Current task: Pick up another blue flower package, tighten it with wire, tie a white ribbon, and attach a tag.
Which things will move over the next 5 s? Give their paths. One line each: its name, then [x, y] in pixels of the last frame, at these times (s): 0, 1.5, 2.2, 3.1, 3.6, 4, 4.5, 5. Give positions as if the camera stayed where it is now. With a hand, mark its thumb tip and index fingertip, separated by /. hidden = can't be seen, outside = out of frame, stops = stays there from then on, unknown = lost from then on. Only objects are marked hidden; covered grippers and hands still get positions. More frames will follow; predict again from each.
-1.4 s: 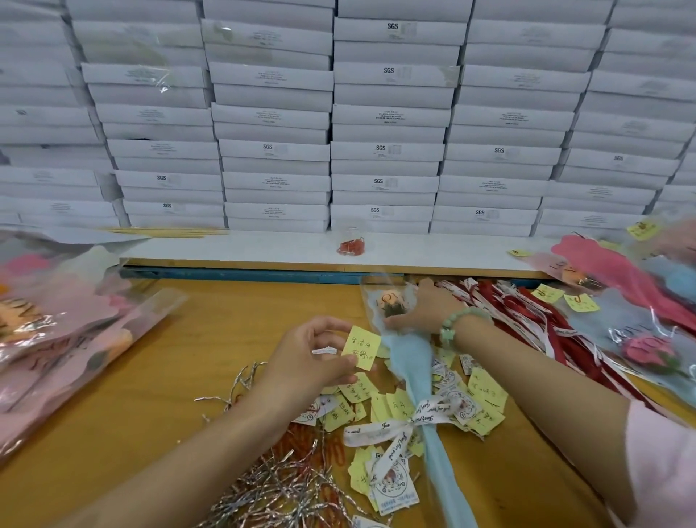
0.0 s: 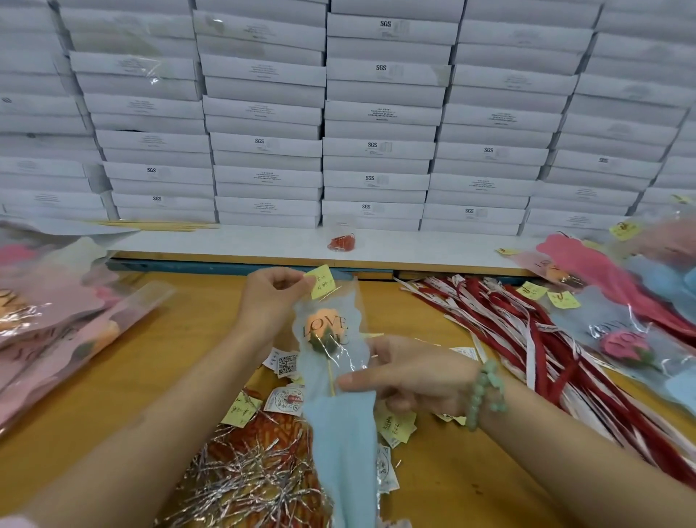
blue-wrapped orange rose package: [338, 408] [303, 421] [341, 442] [339, 449] [337, 448] [335, 448] [340, 448] [341, 448]
yellow handwritten tag: [321, 282] [317, 294] [357, 317] [356, 325] [355, 321] [353, 322] [358, 323] [358, 318]
red paper clip: hidden hidden [384, 296] [359, 304] [355, 301] [356, 302] [364, 298] [364, 302]
left hand: [312, 276]/[311, 277] [307, 297]/[327, 281] [353, 309]/[359, 297] [353, 312]/[350, 302] [349, 312]/[349, 296] [348, 313]/[346, 296] [354, 313]/[357, 304] [355, 309]/[361, 303]
right hand: [337, 386]/[327, 377] [367, 397]/[360, 399] [383, 285]/[380, 287] [356, 295]/[356, 298] [355, 293]/[354, 296] [354, 291]/[352, 295] [367, 287]/[361, 287] [376, 295]/[368, 290]

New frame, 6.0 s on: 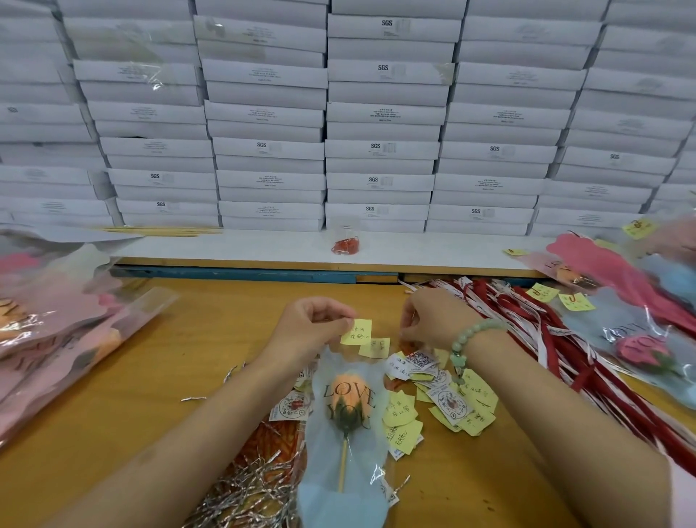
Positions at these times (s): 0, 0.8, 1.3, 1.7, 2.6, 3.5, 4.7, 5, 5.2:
red paper clip: hidden [379, 302] [368, 308] [373, 300] [366, 308] [366, 306] [363, 307] [367, 305] [369, 304]
right hand: [397, 335]/[404, 335] [376, 291]/[375, 294] [367, 297]/[370, 299] [370, 289]/[377, 287] [366, 296]/[362, 293] [366, 304]/[365, 299] [364, 301]/[361, 301] [369, 311]/[356, 289] [368, 306]/[359, 300]

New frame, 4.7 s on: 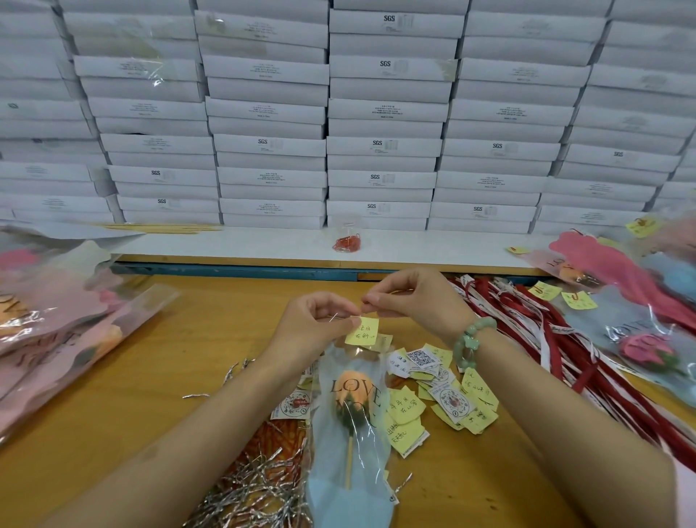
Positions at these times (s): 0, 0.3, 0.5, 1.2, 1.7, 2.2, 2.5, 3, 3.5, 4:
blue-wrapped orange rose package: [350, 457] [351, 457] [352, 458] [351, 459] [350, 459] [348, 460] [348, 459] [347, 451] [347, 437] [475, 413]
yellow handwritten tag: [362, 331] [364, 332] [365, 329] [364, 334] [361, 334] [360, 334] [360, 330] [357, 315] [356, 290] [443, 246]
red paper clip: [364, 305] [369, 303] [371, 302] [365, 311] [363, 312] [361, 318] [359, 317] [355, 307] [352, 282] [442, 243]
left hand: [360, 322]/[359, 312] [361, 321]/[360, 312] [361, 320]/[363, 310] [363, 324]/[359, 313] [360, 323]/[355, 313] [359, 326]/[351, 312] [359, 319]/[350, 306] [354, 306]/[348, 292] [350, 280]/[344, 265] [374, 242]/[387, 221]
right hand: [366, 298]/[363, 299] [371, 309]/[358, 287] [370, 304]/[361, 297] [361, 302]/[364, 302] [361, 301]/[361, 301] [356, 306]/[358, 307] [355, 305]/[357, 306] [372, 266]/[369, 286] [381, 321]/[368, 343] [455, 308]/[440, 319]

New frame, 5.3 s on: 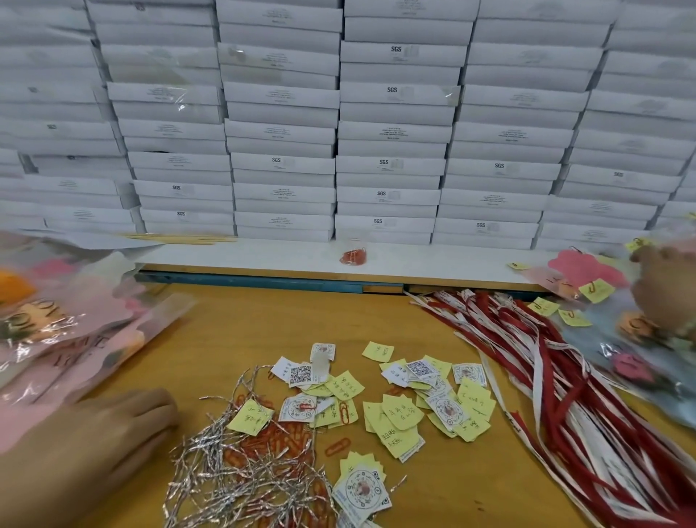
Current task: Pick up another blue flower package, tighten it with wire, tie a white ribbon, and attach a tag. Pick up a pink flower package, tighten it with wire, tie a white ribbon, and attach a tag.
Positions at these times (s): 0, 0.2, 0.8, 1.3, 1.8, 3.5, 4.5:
blue-wrapped orange rose package: [602, 364] [642, 348] stops
pink-wrapped pink rose package: hidden hidden [81, 356] hidden hidden hidden [364, 383]

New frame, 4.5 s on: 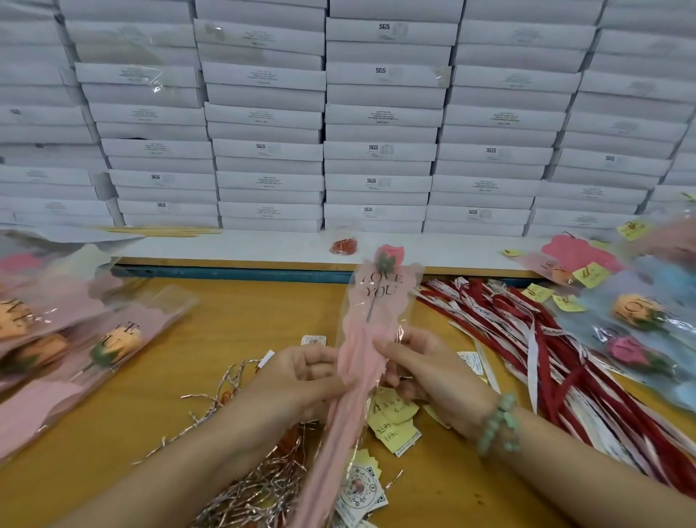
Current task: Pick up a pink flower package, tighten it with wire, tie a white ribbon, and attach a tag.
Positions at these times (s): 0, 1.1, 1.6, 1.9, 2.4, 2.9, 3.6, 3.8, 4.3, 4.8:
silver twist-tie wire: [395, 479] [395, 479] [395, 479] [395, 479] [395, 479] [395, 479] [395, 479] [394, 480] [391, 482] [421, 470]
left hand: [355, 390]/[359, 372] [360, 384]/[361, 367] [353, 389]/[355, 367] [350, 380]/[354, 356] [353, 387]/[355, 363] [356, 388]/[357, 364] [348, 384]/[352, 359] stops
right hand: [369, 342]/[371, 350] [365, 367]/[358, 358] [362, 363]/[350, 357] [367, 374]/[351, 366] [356, 380]/[344, 371] [352, 381]/[378, 371] [402, 466]/[397, 456] [392, 497]/[385, 472] [382, 476]/[384, 471] [437, 439]/[436, 439]

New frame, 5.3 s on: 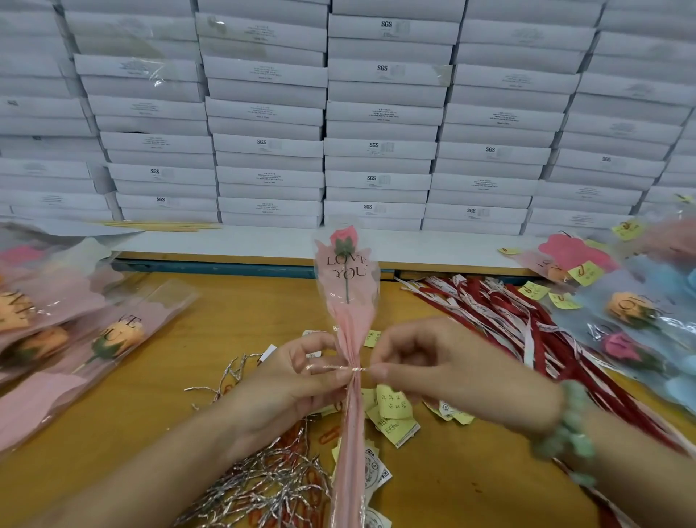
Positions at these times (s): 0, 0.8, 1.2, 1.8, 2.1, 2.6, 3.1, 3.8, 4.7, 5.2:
pink-wrapped pink rose package: [355, 371] [358, 371] [362, 368] [361, 372] [360, 376] [360, 377] [373, 385] [361, 378] [361, 368] [367, 373]
silver twist-tie wire: [346, 369] [358, 370] [359, 361] [367, 355] [376, 357] [348, 359] [369, 374] [356, 382] [357, 361] [364, 372]
left hand: [357, 382]/[360, 354] [354, 378]/[358, 355] [356, 379]/[359, 361] [360, 379]/[364, 372] [357, 388]/[365, 357] [362, 378]/[369, 351] [371, 407]/[380, 379] [362, 385]/[373, 366] [355, 375]/[362, 352] [350, 375]/[356, 344]
right hand: [365, 373]/[372, 385] [360, 361]/[374, 383] [379, 362]/[396, 378] [374, 352]/[375, 344] [375, 349]/[381, 339] [378, 337]/[383, 328] [373, 344]/[383, 341] [366, 365]/[366, 365] [367, 369]/[360, 365] [370, 373]/[361, 366]

